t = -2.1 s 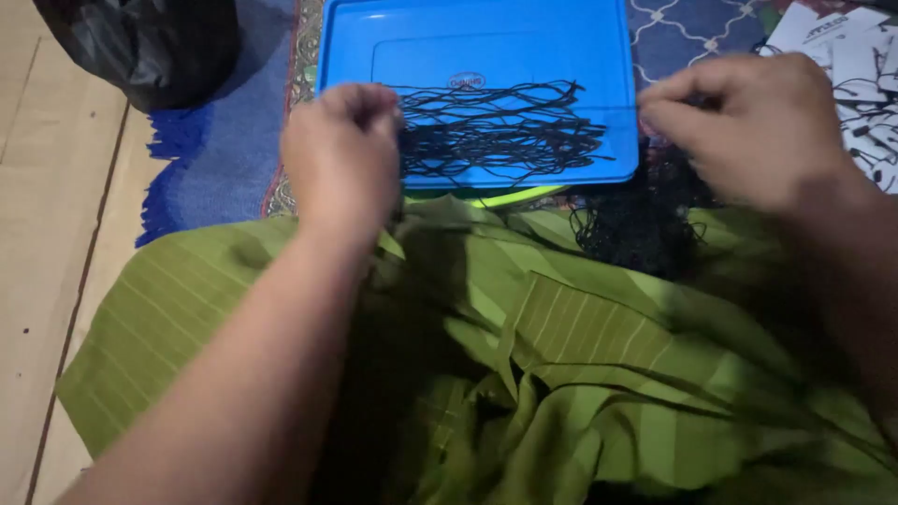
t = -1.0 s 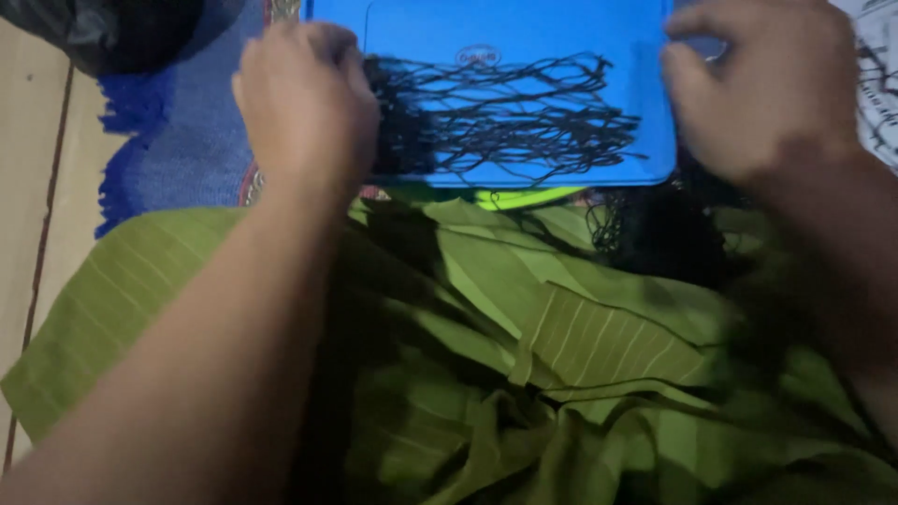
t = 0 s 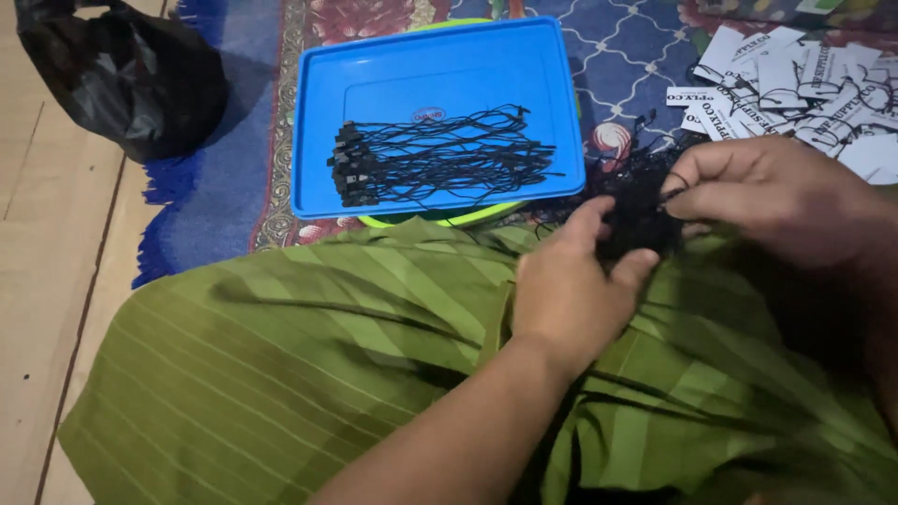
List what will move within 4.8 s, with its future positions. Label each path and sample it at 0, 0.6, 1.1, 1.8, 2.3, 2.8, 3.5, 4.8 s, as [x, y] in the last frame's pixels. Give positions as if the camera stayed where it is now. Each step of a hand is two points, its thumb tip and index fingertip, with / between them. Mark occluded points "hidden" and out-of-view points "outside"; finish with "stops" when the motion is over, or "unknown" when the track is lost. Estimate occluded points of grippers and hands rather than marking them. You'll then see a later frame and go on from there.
tangled bundle of black strings: [634, 213] [611, 233] [611, 220] [611, 220] [611, 220] [611, 220] [611, 220] [601, 242]
black hang-tag string: [673, 187] [627, 251] [625, 256] [606, 220] [529, 159] [444, 98] [427, 99] hidden
left hand: [640, 261]/[603, 204] [608, 255]/[615, 268] [609, 266]/[620, 259] [537, 247]/[550, 235] [405, 185]/[406, 173] [317, 104]/[327, 94] [324, 106]/[333, 107] [572, 270]/[576, 264]
right hand: [685, 207]/[673, 225] [631, 274]/[589, 246] [647, 265]/[621, 222] [679, 206]/[677, 213] [658, 150]/[657, 135] [573, 102]/[574, 92] [542, 92]/[534, 91] [614, 248]/[613, 252]

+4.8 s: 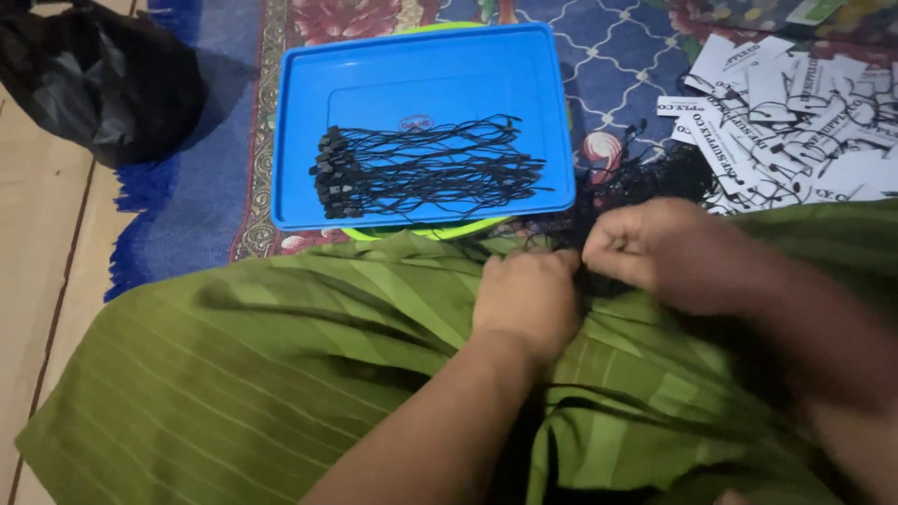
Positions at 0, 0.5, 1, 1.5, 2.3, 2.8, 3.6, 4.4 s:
tangled bundle of black strings: [589, 260] [609, 238] [603, 232] [621, 233] [612, 235] [585, 249] stops
black hang-tag string: hidden [614, 270] [624, 274] [650, 223] [630, 235] [592, 196] [415, 136] [422, 125]
left hand: [560, 289]/[565, 282] [622, 283]/[613, 286] [603, 282]/[611, 281] [630, 283]/[589, 228] [596, 278]/[583, 278] [486, 243]/[492, 223] [317, 143]/[313, 151] [334, 147]/[334, 155]
right hand: [602, 267]/[602, 271] [634, 265]/[613, 279] [649, 277]/[635, 287] [668, 237]/[665, 260] [677, 189]/[665, 170] [731, 141]/[729, 105] [532, 127]/[521, 123] [611, 128]/[606, 119]

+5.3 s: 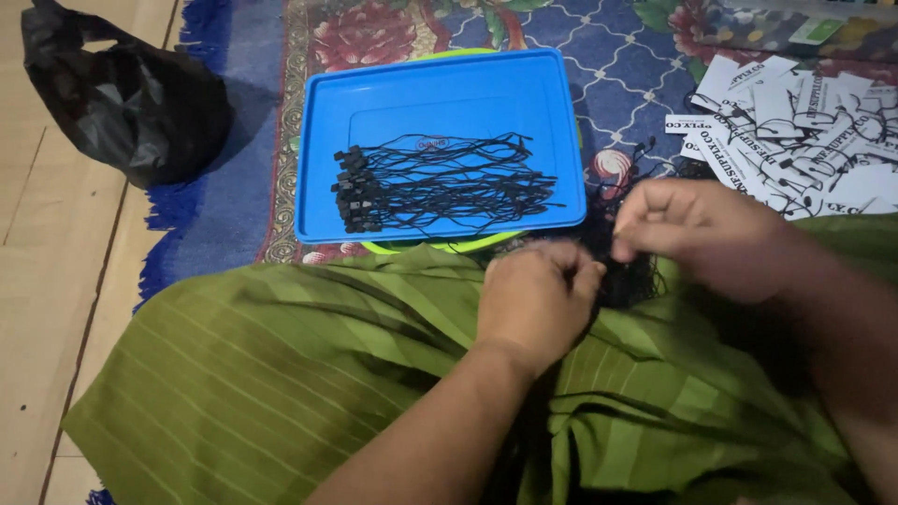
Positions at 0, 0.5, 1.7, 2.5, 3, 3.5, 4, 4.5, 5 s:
tangled bundle of black strings: [620, 267] [612, 256] [584, 243] stops
black hang-tag string: hidden [609, 260] [611, 254] [672, 239] [598, 268] [495, 178] [472, 139] [466, 156] [437, 121]
left hand: [590, 269]/[581, 281] [625, 282]/[615, 285] [649, 290]/[650, 271] [629, 294]/[632, 301] [583, 279]/[590, 273] [405, 195]/[407, 180] [353, 145]/[350, 139] [446, 150]/[449, 150] [343, 129]/[344, 126]
right hand: [634, 239]/[622, 247] [638, 263]/[618, 276] [624, 230]/[599, 219] [731, 203]/[698, 179] [628, 275]/[601, 276] [584, 188]/[583, 193] [611, 146]/[614, 143] [495, 179]/[480, 161] [545, 120]/[538, 119]

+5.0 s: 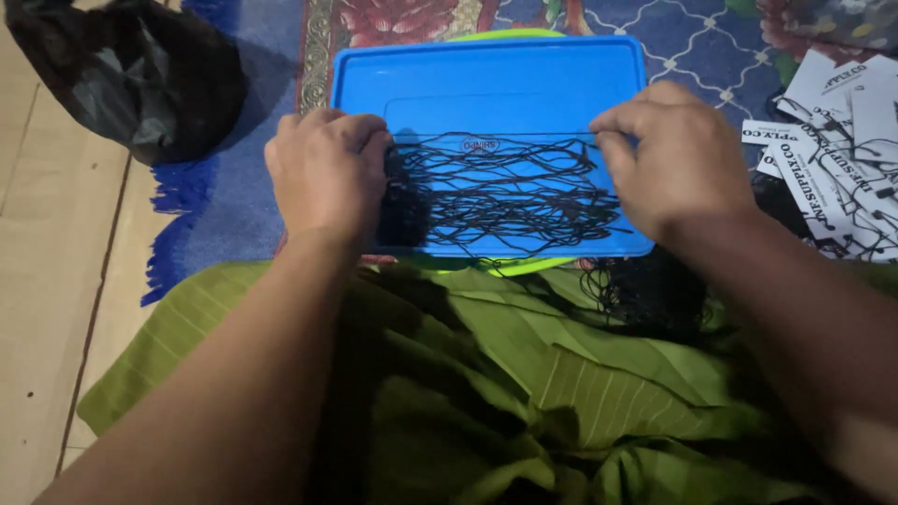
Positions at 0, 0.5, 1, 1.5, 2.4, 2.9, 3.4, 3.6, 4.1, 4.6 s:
tangled bundle of black strings: [651, 290] [651, 290] [695, 324] [712, 290] [748, 315] [791, 356] [748, 340] stops
black hang-tag string: hidden hidden hidden [720, 261] [726, 284] [724, 294] [683, 262] [649, 241] [616, 232] [627, 249]
left hand: [380, 137]/[381, 132] [383, 146]/[373, 130] [667, 304]/[674, 274] [678, 310]/[676, 317] [729, 339]/[691, 254] [728, 299]/[732, 318] [678, 244]/[678, 233] [569, 224]/[557, 188] [474, 218]/[474, 206] [592, 237]/[592, 223]
right hand: [614, 139]/[604, 136] [633, 151]/[629, 119] [683, 299]/[684, 302] [769, 237]/[727, 234] [757, 285]/[731, 286] [729, 291]/[700, 296] [692, 265]/[669, 279] [752, 255]/[719, 259] [758, 252]/[757, 260] [657, 262]/[640, 279]

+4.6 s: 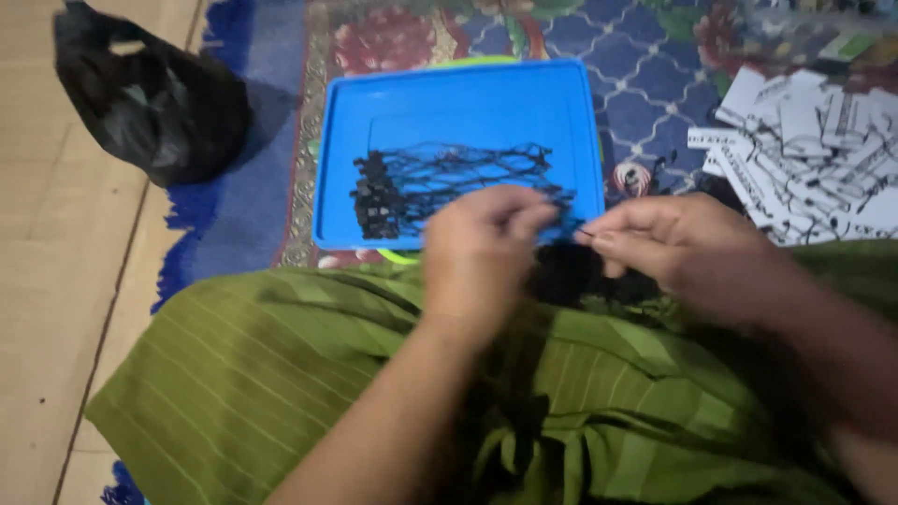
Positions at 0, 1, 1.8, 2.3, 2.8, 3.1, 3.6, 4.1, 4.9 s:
tangled bundle of black strings: [596, 276] [596, 276] [596, 276] [660, 277] [642, 248] [634, 255] [633, 247] [618, 271] [618, 271]
black hang-tag string: [572, 227] [461, 141] [470, 140] stops
black hang-tag string: hidden hidden hidden hidden hidden [677, 274] [676, 257] [608, 225] [475, 135]
left hand: [541, 217]/[543, 208] [366, 145]/[375, 148] [565, 236]/[563, 236] [632, 276]/[622, 294] [593, 312]/[585, 316] [661, 308]/[670, 287] [688, 279]/[691, 254] [521, 242]/[521, 235] [382, 145]/[381, 142]
right hand: [604, 242]/[594, 259] [558, 136]/[544, 135] [659, 254]/[655, 253] [664, 258]/[657, 266] [724, 209]/[701, 188] [697, 264]/[671, 262] [697, 261]/[681, 267] [712, 225]/[698, 231] [580, 130]/[568, 126]

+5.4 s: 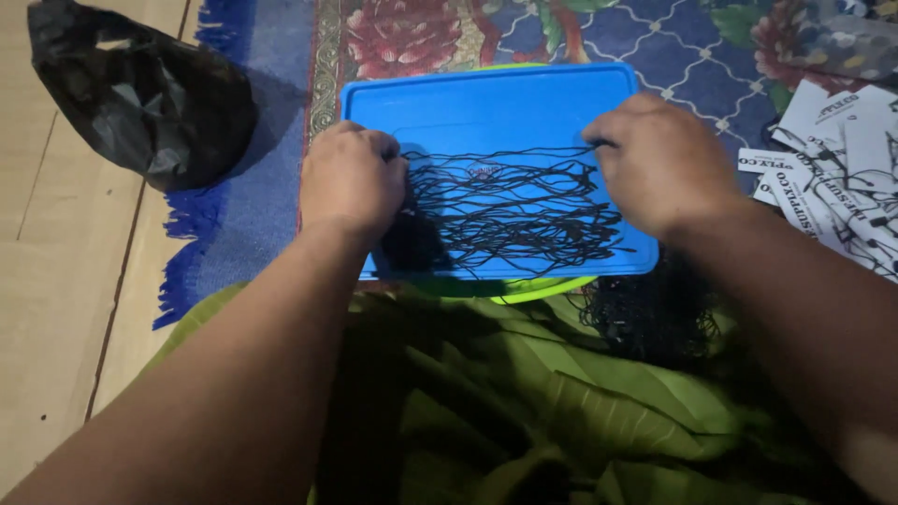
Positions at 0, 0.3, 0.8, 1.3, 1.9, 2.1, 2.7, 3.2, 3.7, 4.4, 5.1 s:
tangled bundle of black strings: [648, 316] [648, 316] [691, 307] [712, 303] [679, 289] [667, 309] [667, 309] [667, 309] [667, 309] [667, 309] [680, 318]
black hang-tag string: hidden hidden hidden [745, 306] [769, 316] [780, 284] [691, 256] [530, 167] [491, 138] [497, 145] [497, 145]
left hand: [393, 162]/[391, 158] [501, 200]/[506, 192] [701, 349]/[684, 343] [788, 383]/[738, 289] [774, 359]/[771, 377] [734, 343]/[738, 350] [577, 288]/[585, 281] [414, 186]/[417, 177] [394, 143]/[394, 137] [619, 303]/[617, 303] [718, 370]/[709, 341]
right hand: [609, 150]/[591, 139] [724, 225]/[739, 216] [711, 348]/[700, 345] [784, 325]/[749, 330] [788, 274]/[749, 258] [846, 204]/[821, 184] [813, 240]/[818, 235] [656, 175]/[647, 157] [604, 140]/[589, 131] [696, 308]/[702, 275] [718, 341]/[712, 362]

